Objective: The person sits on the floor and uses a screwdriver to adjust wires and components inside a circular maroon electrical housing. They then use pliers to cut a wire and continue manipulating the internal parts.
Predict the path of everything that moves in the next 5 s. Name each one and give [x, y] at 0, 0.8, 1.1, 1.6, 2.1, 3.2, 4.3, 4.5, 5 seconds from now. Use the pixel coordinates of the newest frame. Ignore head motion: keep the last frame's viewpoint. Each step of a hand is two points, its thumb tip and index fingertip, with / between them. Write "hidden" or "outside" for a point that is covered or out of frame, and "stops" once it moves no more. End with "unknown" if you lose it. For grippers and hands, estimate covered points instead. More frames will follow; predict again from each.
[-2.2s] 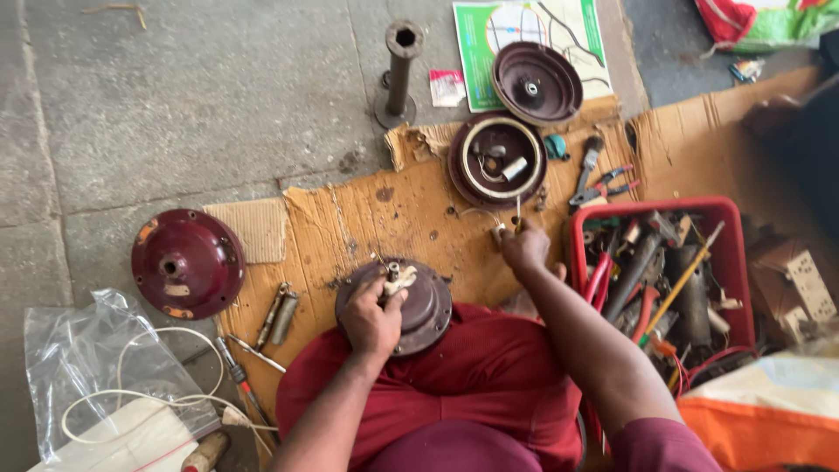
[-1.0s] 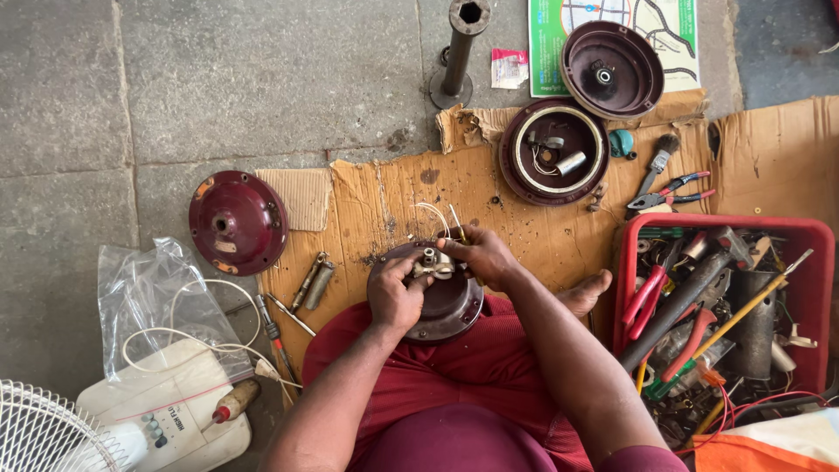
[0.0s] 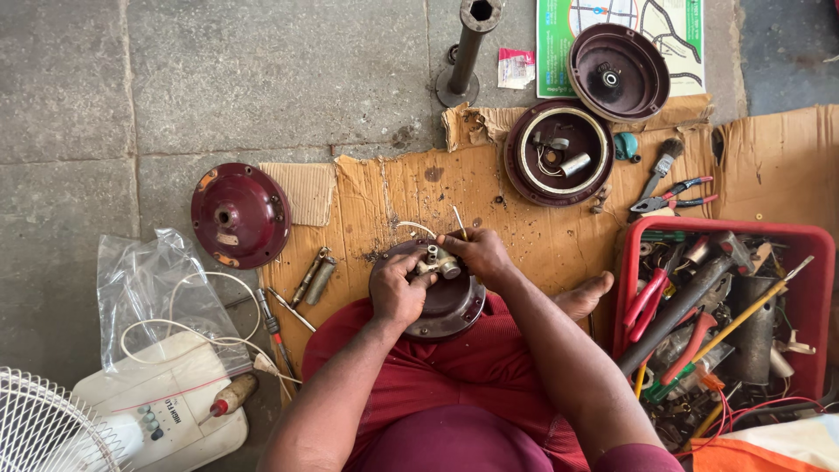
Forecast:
silver capacitor with wires: [448, 267] [418, 250] [421, 251] [413, 256] [415, 252] [417, 260] stops
small yellow screwdriver: [463, 228] [464, 257] [426, 274] [453, 268] [472, 251] [482, 294] [481, 290] [479, 288] [505, 284]
left hand: [435, 277]/[425, 250] [380, 278]/[365, 255] [400, 273]/[396, 265] [389, 263]/[389, 252] [399, 257]/[402, 247] [447, 302]/[448, 293] [455, 303]/[457, 288] [457, 298]/[457, 285] [456, 289]/[454, 283]
right hand: [443, 238]/[442, 245] [438, 270]/[444, 263] [419, 276]/[419, 264] [431, 271]/[430, 263] [450, 251]/[448, 245] [464, 299]/[460, 301] [468, 303]/[464, 306] [470, 301]/[469, 304] [488, 293]/[482, 289]

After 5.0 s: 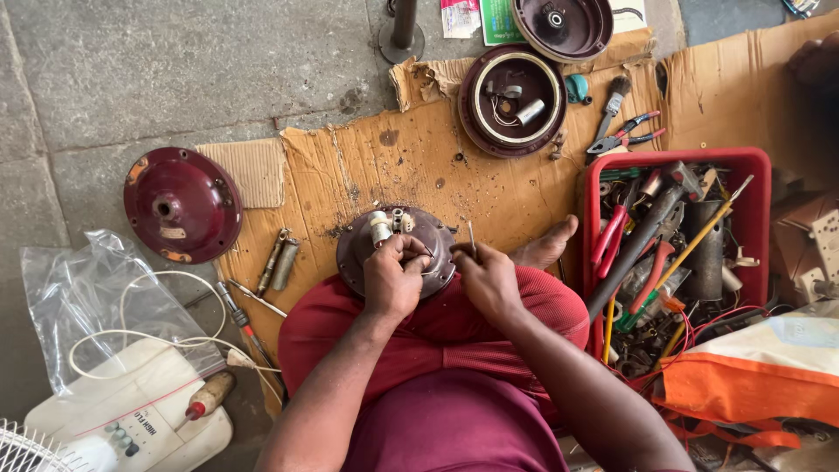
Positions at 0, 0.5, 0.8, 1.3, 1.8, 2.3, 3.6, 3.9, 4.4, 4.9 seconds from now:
small yellow screwdriver: [473, 245] [450, 268] [454, 263] [465, 258] [458, 259] [462, 248] [477, 240] [470, 243] [451, 246] [466, 238]
right hand: [458, 257]/[452, 254] [438, 267]/[442, 256] [443, 262]/[446, 261] [456, 259]/[451, 246] [444, 260]/[448, 260] [448, 250]/[441, 257] [453, 226]/[454, 251] [447, 250]/[443, 243] [437, 245]/[438, 239] [442, 236]/[433, 238]

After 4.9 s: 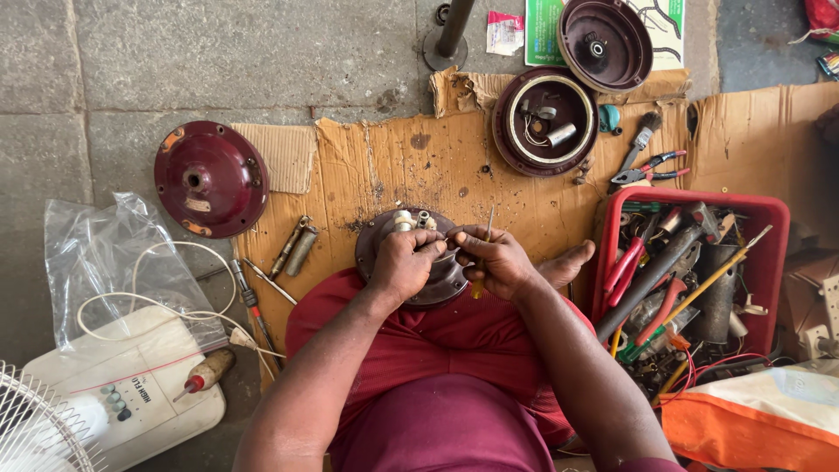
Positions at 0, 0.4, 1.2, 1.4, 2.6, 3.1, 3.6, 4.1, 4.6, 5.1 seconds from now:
maroon fan motor housing: [414, 253] [414, 253] [426, 257] stops
small yellow screwdriver: [486, 240] [486, 240] [500, 244] [484, 241] [468, 257] stops
left hand: [444, 244]/[444, 237] [445, 247]/[444, 239] [426, 231]/[422, 222] [420, 221]/[422, 216] [415, 241]/[414, 242] [416, 243]/[414, 247] [418, 243]/[417, 245] [419, 244]/[416, 247] [422, 242]/[419, 245] [425, 241]/[420, 242]
right hand: [462, 234]/[453, 236] [459, 239]/[453, 239] [495, 228]/[497, 212] [490, 250]/[490, 239] [480, 250]/[470, 261] [475, 248]/[473, 251] [481, 247]/[475, 258] [473, 254]/[470, 256] [471, 258]/[472, 253] [469, 260]/[471, 249]

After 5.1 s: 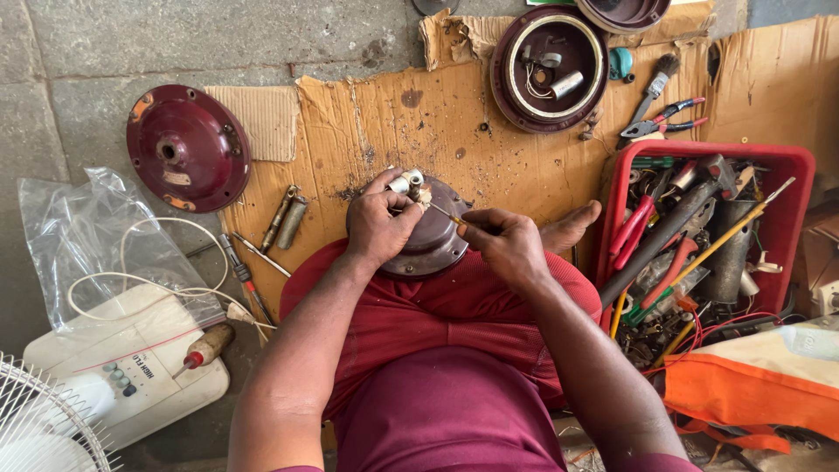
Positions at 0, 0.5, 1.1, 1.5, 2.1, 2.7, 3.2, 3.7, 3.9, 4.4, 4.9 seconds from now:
small yellow screwdriver: [459, 222] [460, 222] [452, 222] [450, 223] [454, 220] [449, 222] [454, 222] [466, 233] [451, 229] [439, 208] [446, 213]
left hand: [417, 209]/[412, 211] [418, 208]/[413, 211] [417, 208]/[414, 211] [419, 208]/[415, 210] [418, 209]/[414, 211] [415, 206]/[413, 207] [413, 206]/[412, 208] [412, 204]/[409, 195] [406, 197]/[402, 176] [406, 224]/[387, 177] [408, 217]/[387, 184]
right hand: [463, 230]/[465, 217] [462, 230]/[466, 217] [459, 223]/[459, 233] [457, 226]/[455, 232] [457, 225]/[462, 215] [457, 217]/[454, 228] [450, 230]/[455, 217] [456, 218]/[451, 221] [452, 235]/[449, 232] [416, 224]/[412, 215] [420, 214]/[419, 210]

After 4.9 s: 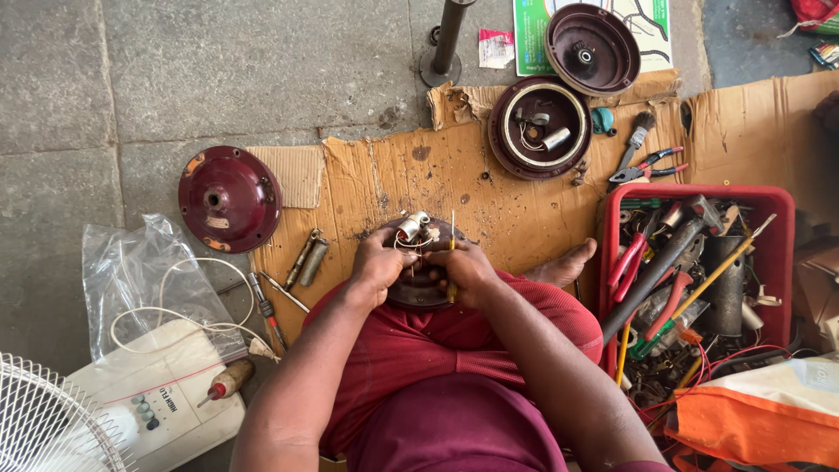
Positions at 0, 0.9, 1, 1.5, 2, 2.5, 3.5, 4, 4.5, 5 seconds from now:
maroon fan motor housing: [421, 265] [423, 264] [422, 265] [424, 245] stops
small yellow screwdriver: [451, 252] [455, 230] [442, 231] [451, 238] [469, 267] [469, 276] [450, 259] [467, 256] [485, 253] [505, 250]
left hand: [416, 256]/[397, 228] [415, 257]/[414, 248] [416, 258]/[416, 248] [411, 256]/[408, 244] [433, 267]/[437, 256] [440, 272]/[440, 263] [437, 261]/[440, 260] [434, 254]/[426, 247] unknown
right hand: [427, 253]/[426, 251] [439, 250]/[451, 228] [434, 247]/[444, 222] [429, 255]/[432, 256] [449, 271]/[450, 264] [452, 276]/[450, 270] [446, 266]/[458, 255] [449, 270]/[450, 254] [450, 250]/[456, 245] [502, 225]/[507, 232]

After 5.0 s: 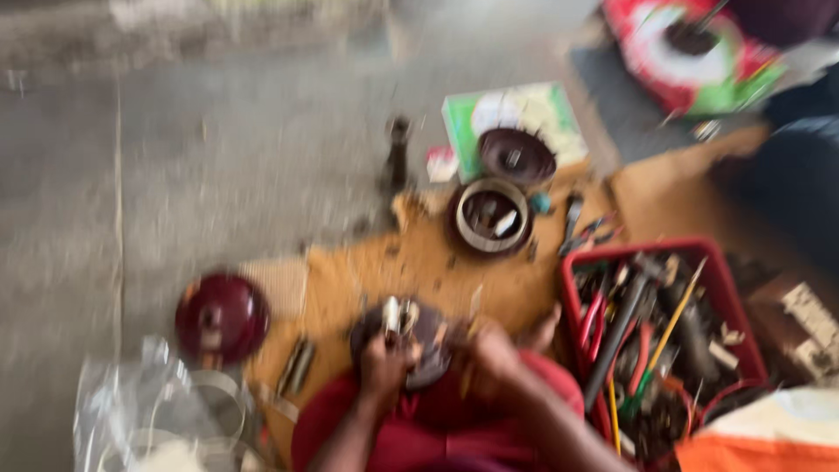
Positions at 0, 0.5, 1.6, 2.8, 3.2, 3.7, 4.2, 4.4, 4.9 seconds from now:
small yellow screwdriver: [469, 344] [434, 363] [446, 339] [443, 334] [441, 334] [448, 339] [488, 324] stops
left hand: [416, 347]/[408, 339] [419, 359]/[407, 352] [422, 352]/[424, 346] [422, 354]/[421, 352] [423, 354]/[423, 355] [431, 351]/[425, 341] [364, 370]/[354, 346] [341, 389]/[329, 368] [326, 418]/[314, 403]
right hand: [462, 321]/[468, 327] [426, 368]/[428, 352] [435, 348]/[435, 359] [433, 337]/[435, 358] [429, 343]/[430, 347] [439, 335]/[442, 355] [487, 319]/[493, 319] [526, 277]/[525, 274] [557, 257]/[556, 239]

